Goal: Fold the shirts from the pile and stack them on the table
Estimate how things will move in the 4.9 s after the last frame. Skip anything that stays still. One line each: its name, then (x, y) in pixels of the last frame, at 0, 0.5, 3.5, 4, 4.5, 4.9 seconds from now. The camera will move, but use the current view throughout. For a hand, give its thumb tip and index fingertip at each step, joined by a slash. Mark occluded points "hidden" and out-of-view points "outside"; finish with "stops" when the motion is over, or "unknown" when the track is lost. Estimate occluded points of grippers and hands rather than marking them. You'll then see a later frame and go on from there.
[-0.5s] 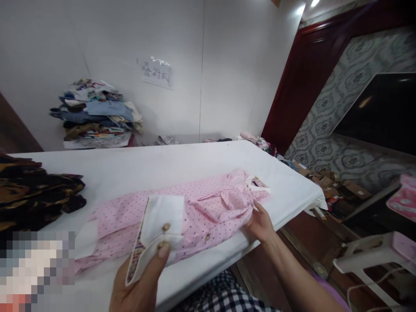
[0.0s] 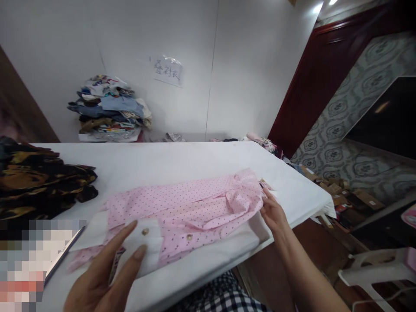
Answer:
pink dotted shirt with white collar: (182, 217) (189, 208) (189, 208) (206, 206) stops
right hand: (262, 197)/(264, 188) (238, 173)/(241, 162) (223, 184)/(225, 178) (227, 187)/(226, 182) stops

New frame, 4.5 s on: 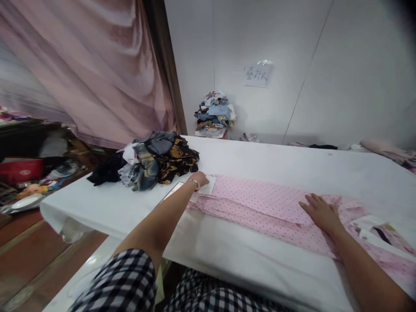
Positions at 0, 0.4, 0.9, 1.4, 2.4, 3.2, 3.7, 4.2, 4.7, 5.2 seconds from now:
pink dotted shirt with white collar: (273, 211) (274, 211) (279, 212) (303, 218) (293, 214) (294, 214) (288, 214) (288, 212) (299, 216) (303, 219)
left hand: (210, 181)/(204, 181) (208, 185)/(203, 179) (214, 176)/(211, 167) (278, 189)/(272, 188) (246, 206)/(235, 185) (238, 200)/(233, 189) (239, 194)/(236, 185) (252, 183)/(243, 172) (273, 208)/(270, 192) (279, 196)/(276, 188)
right hand: (303, 203)/(305, 197) (303, 203)/(305, 196) (304, 203)/(303, 197) (303, 202)/(303, 196) (291, 192)/(292, 184) (266, 225)/(257, 218) (253, 214)/(255, 200) (269, 196)/(263, 185) (318, 221)/(316, 211) (337, 247)/(335, 235)

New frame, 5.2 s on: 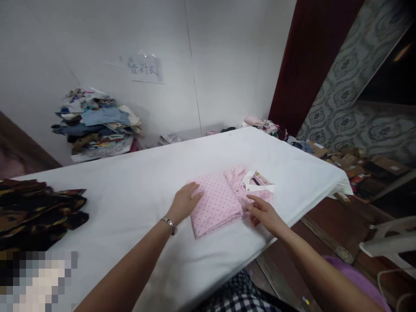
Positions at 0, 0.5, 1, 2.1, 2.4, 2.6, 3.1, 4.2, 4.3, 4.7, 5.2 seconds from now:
pink dotted shirt with white collar: (224, 200) (222, 202) (226, 201) (201, 152) (198, 214) (199, 215) (201, 212) (199, 216) (200, 215) (200, 216) (202, 212)
left hand: (201, 193)/(199, 186) (202, 182)/(196, 175) (211, 177)/(206, 172) (176, 162)/(177, 157) (175, 242)/(184, 234) (169, 239)/(173, 220) (174, 211)/(170, 202) (199, 218)/(193, 203) (200, 220)/(194, 205) (202, 237)/(198, 214) (201, 229)/(205, 225)
right hand: (246, 207)/(244, 198) (231, 198)/(230, 191) (256, 207)/(255, 213) (231, 169)/(234, 165) unknown

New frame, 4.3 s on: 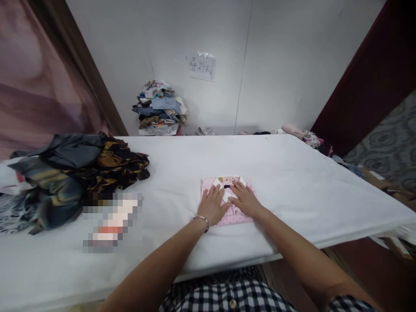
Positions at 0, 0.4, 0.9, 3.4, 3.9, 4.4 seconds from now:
pink dotted shirt with white collar: (227, 201) (230, 200) (234, 197) hidden hidden (290, 162)
gray long-sleeved shirt: (73, 149) (73, 149) (73, 149) (73, 149) (67, 153) (67, 118)
left hand: (230, 204)/(225, 190) (231, 217)/(230, 198) (233, 209)/(235, 208) (67, 183)/(63, 180) (75, 156)/(68, 154) (105, 106)/(114, 100)
right hand: (229, 199)/(228, 186) (250, 191)/(247, 187) (246, 205)/(238, 205) unknown

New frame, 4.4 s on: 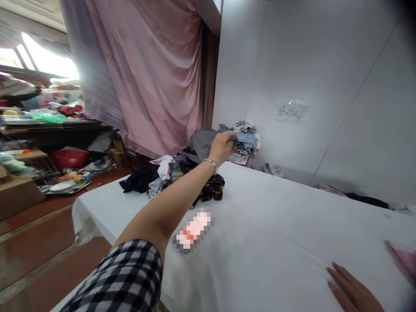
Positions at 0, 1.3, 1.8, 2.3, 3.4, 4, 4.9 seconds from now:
gray long-sleeved shirt: (207, 144) (274, 244) (277, 257) (280, 264) (312, 282) (313, 209) (293, 238)
left hand: (230, 141)/(235, 137) outside (246, 212)/(247, 206) (250, 191)/(249, 195) (234, 179)/(235, 181) (336, 150)/(336, 139) (261, 269)/(263, 252)
right hand: (332, 287)/(325, 270) outside (282, 223)/(284, 225) outside outside/(413, 293) outside outside/(406, 292)

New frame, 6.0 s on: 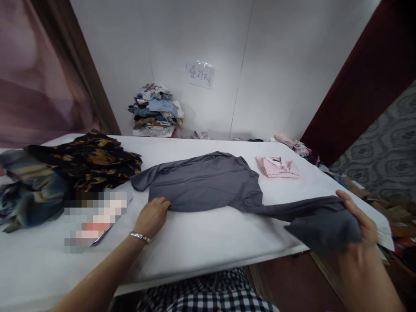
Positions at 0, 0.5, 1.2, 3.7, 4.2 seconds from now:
gray long-sleeved shirt: (203, 184) (204, 184) (201, 183) (203, 195) (203, 195)
left hand: (164, 209)/(172, 207) (163, 211)/(170, 205) (162, 209)/(166, 206) (155, 206)/(154, 197) (172, 215)/(173, 205)
right hand: (339, 201)/(329, 188) (309, 187)/(305, 181) (277, 202)/(272, 199) (280, 194)/(279, 189) (298, 182)/(296, 186)

